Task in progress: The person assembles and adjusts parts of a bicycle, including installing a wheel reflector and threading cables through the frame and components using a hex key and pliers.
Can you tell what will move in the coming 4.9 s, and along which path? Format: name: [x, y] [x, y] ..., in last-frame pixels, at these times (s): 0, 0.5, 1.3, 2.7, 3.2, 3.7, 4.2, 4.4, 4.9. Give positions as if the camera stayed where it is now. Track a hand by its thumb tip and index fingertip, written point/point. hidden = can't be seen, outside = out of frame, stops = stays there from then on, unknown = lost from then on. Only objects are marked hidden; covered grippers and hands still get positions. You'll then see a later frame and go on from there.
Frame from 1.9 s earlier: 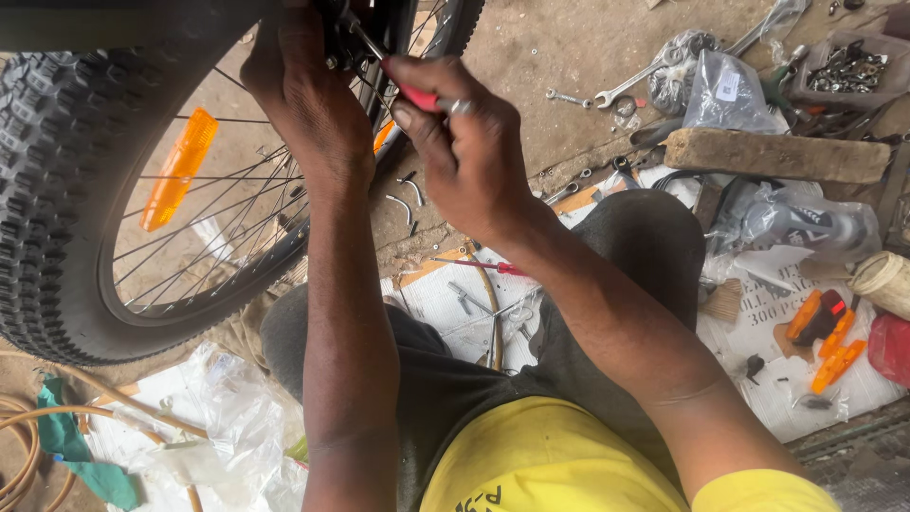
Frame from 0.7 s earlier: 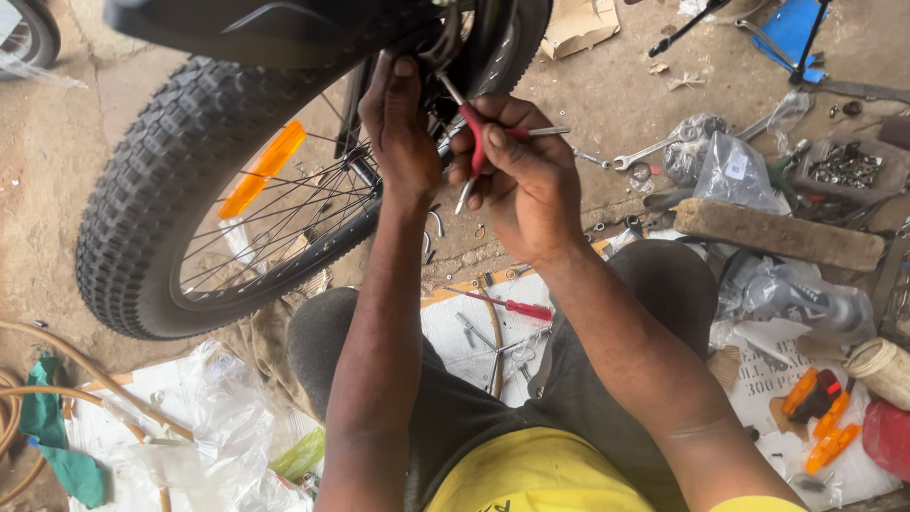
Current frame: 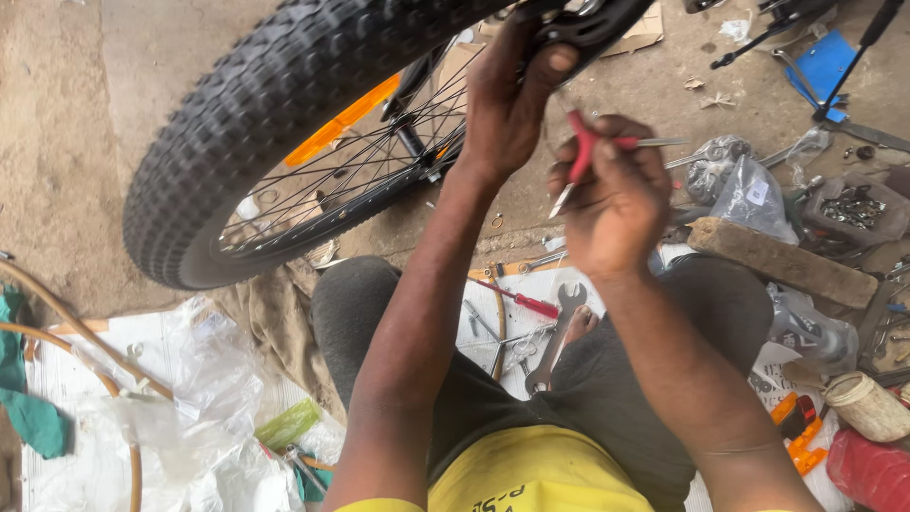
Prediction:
red Y-shaped hex wrench: [586, 144] [810, 113] [768, 84] hidden [724, 123] [688, 120] [624, 115] [626, 95] [618, 89]
black bicycle with knobby tire and orange reflectors: [363, 114] [473, 108] [485, 178] [480, 208] [517, 228] [513, 195] [380, 119] [397, 96] [392, 101]
left hand: [566, 54]/[556, 8] [670, 73]/[665, 40] [694, 76]/[688, 54] [660, 67]/[658, 57] [649, 64]/[647, 58] [663, 68]/[658, 66] [547, 2]/[556, 3] outside outside
right hand: [611, 141]/[605, 123] [841, 129]/[814, 116] [787, 77]/[779, 68] [794, 110]/[789, 104] [791, 117]/[789, 111] [783, 103]/[791, 91] [613, 114]/[625, 102] [618, 101]/[633, 87] [610, 90]/[621, 77]

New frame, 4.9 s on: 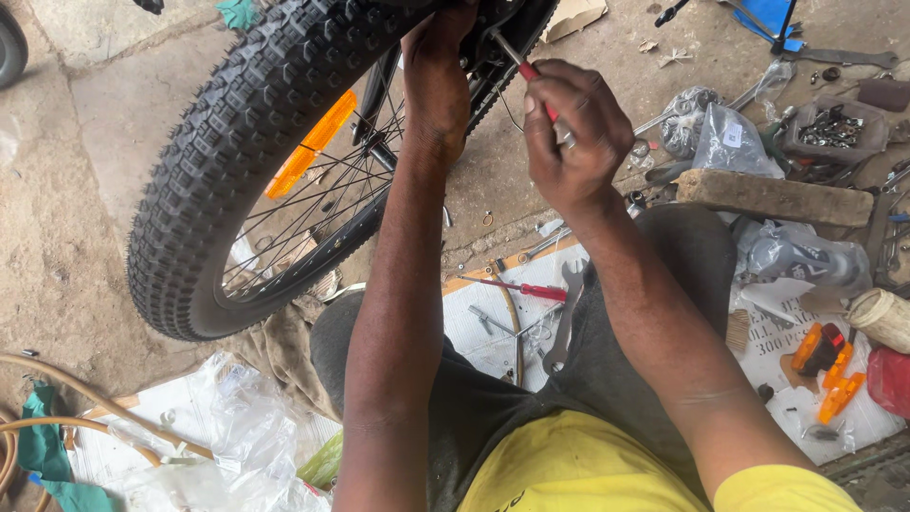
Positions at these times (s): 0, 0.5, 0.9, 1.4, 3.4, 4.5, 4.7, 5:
red Y-shaped hex wrench: [539, 88] [545, 102] [540, 79] [558, 85] hidden [602, 128] [540, 139] [329, 214]
black bicycle with knobby tire and orange reflectors: [341, 142] [344, 140] [338, 134] [346, 131] [278, 167] [352, 180] [399, 192] [440, 215]
left hand: [459, 7]/[482, 8] [468, 16]/[481, 8] [438, 8]/outside [446, 12]/[461, 2] [255, 68]/[280, 104] [280, 277]/[263, 267] [388, 326]/[351, 315] [442, 331]/[416, 290]
right hand: [533, 90]/[537, 78] [511, 79]/[515, 56] [516, 52]/[502, 46] [525, 60]/[517, 42] [797, 102]/[811, 104] [558, 127]/[595, 57] [472, 143]/[485, 91] [309, 213]/[264, 234]

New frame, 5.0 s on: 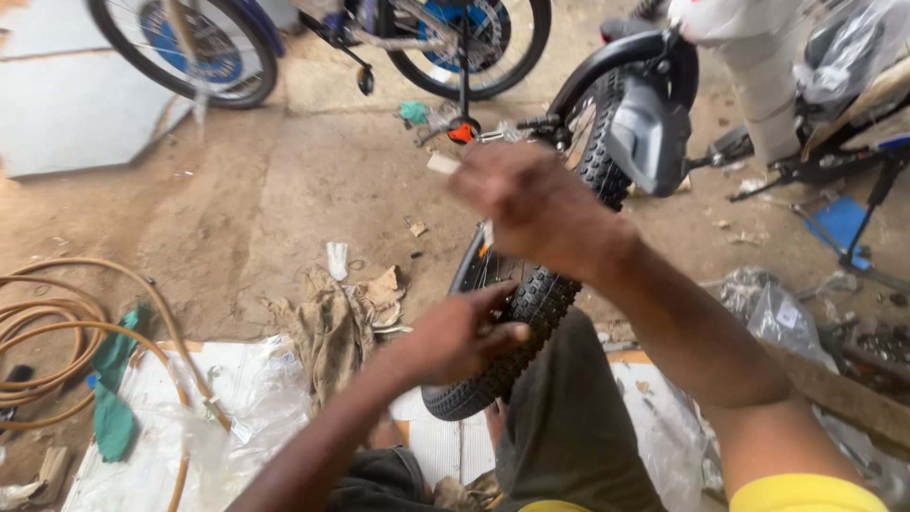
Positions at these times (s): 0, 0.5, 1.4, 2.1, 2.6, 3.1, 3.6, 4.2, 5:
red Y-shaped hex wrench: [491, 185] [490, 288] [593, 236] [615, 208] [619, 208] [680, 220] [729, 297] [561, 351] [530, 358]
black bicycle with knobby tire and orange reflectors: [547, 242] [568, 222] [597, 205] [631, 200] [622, 208] [609, 217] [638, 285] [653, 321] [631, 322]
left hand: [515, 331]/[500, 299] [506, 186]/[513, 175] [578, 141]/[584, 161] [595, 154]/[600, 174] [583, 159]/[594, 175] [593, 149]/[591, 177] [616, 251]/[605, 275] [624, 289]/[622, 285] [580, 324]/[567, 329]
right hand: [478, 180]/[446, 180] [483, 317]/[458, 288] [569, 207]/[585, 211] [589, 182]/[603, 186] [600, 184]/[609, 184] [668, 199]/[666, 215] [714, 286]/[716, 288] [573, 313]/[595, 329] [551, 327]/[565, 336]

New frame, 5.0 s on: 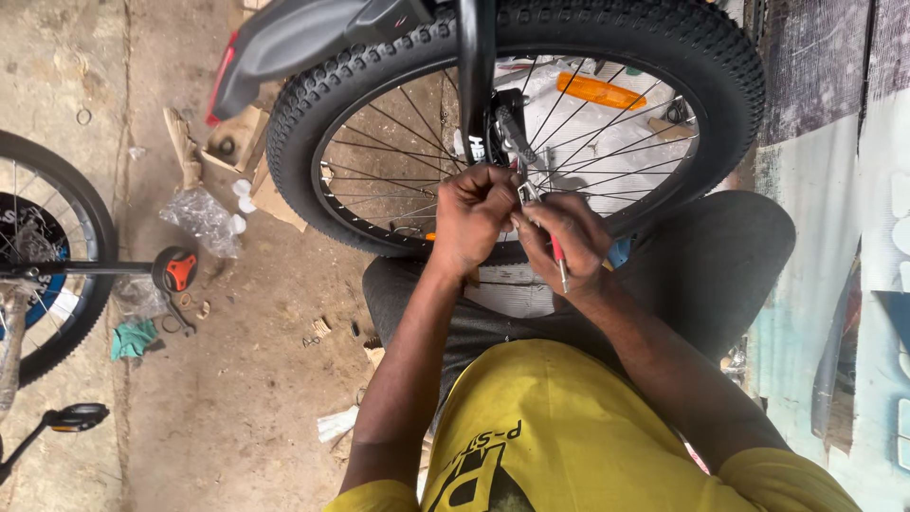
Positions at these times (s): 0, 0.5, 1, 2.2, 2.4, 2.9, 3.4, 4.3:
red Y-shaped hex wrench: [555, 245] [549, 248] [590, 250] [618, 163] [589, 57] [535, 137] [518, 137] [520, 125]
black bicycle with knobby tire and orange reflectors: [512, 121] [512, 122] [559, 127] [526, 120] [518, 120] [514, 80] [515, 82] [505, 84]
left hand: [513, 179]/[518, 193] [505, 184]/[496, 189] [549, 195]/[542, 176] [534, 191]/[529, 191] [525, 192]/[513, 195] [462, 47]/[497, 53] [476, 31]/[504, 54] [473, 48]/[481, 59]
right hand: [518, 217]/[530, 206] [517, 217]/[525, 215] [548, 218]/[569, 216] [574, 112]/[583, 107] [540, 31]/[553, 21] [527, 138]/[532, 113] [528, 109]/[531, 94] [478, 115]/[468, 105]

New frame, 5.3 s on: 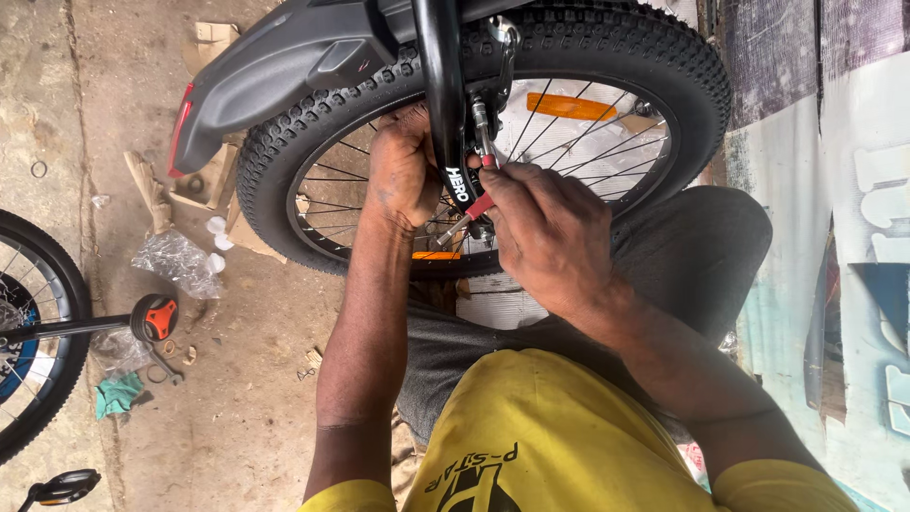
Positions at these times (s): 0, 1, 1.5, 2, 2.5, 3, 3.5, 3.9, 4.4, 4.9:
red Y-shaped hex wrench: [489, 196] [500, 200] [484, 210] [476, 207] [464, 221] [468, 219] [470, 207] [477, 208] [470, 215] [481, 211]
left hand: [439, 106]/[461, 116] [437, 114]/[456, 120] [435, 119]/[456, 115] [430, 132]/[443, 110] [426, 123]/[445, 117] [431, 142]/[446, 138] [424, 127]/[441, 132] [429, 139]/[442, 119] [417, 129]/[426, 135] [423, 133]/[431, 143]
right hand: [494, 200]/[487, 170] [508, 209]/[500, 167] [467, 309]/[464, 287] [458, 244]/[466, 217] [439, 244]/[442, 215] [428, 229]/[460, 225] [443, 225]/[460, 231] [431, 213]/[437, 222] [422, 215]/[451, 232] [448, 216]/[474, 242]

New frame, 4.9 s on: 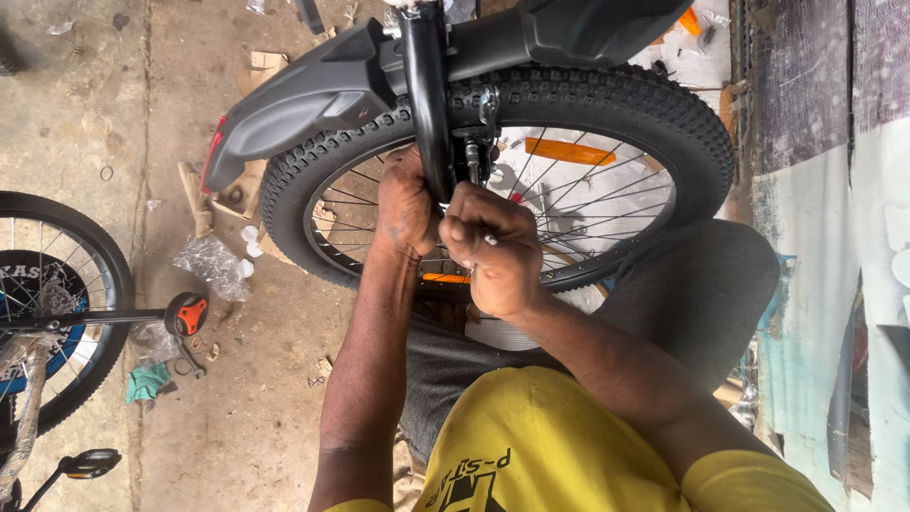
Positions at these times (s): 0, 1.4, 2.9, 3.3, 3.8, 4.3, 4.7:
red Y-shaped hex wrench: [482, 225] [561, 346] [540, 345] [537, 346] [529, 336] [526, 333] [514, 327]
black bicycle with knobby tire and orange reflectors: [492, 181] [459, 161] [474, 185] [482, 194] [496, 188] [488, 193] [487, 194]
left hand: [436, 160]/[443, 168] [414, 186]/[443, 187] [416, 213]/[448, 207] [424, 226]/[454, 222] [457, 176]/[426, 183] [462, 182]/[426, 182] [465, 194]/[447, 172]
right hand: [452, 226]/[475, 254] [561, 353]/[545, 340] [524, 348]/[523, 341] [519, 346]/[518, 338] [515, 342]/[515, 328] [509, 335]/[520, 312] [501, 338]/[504, 321]

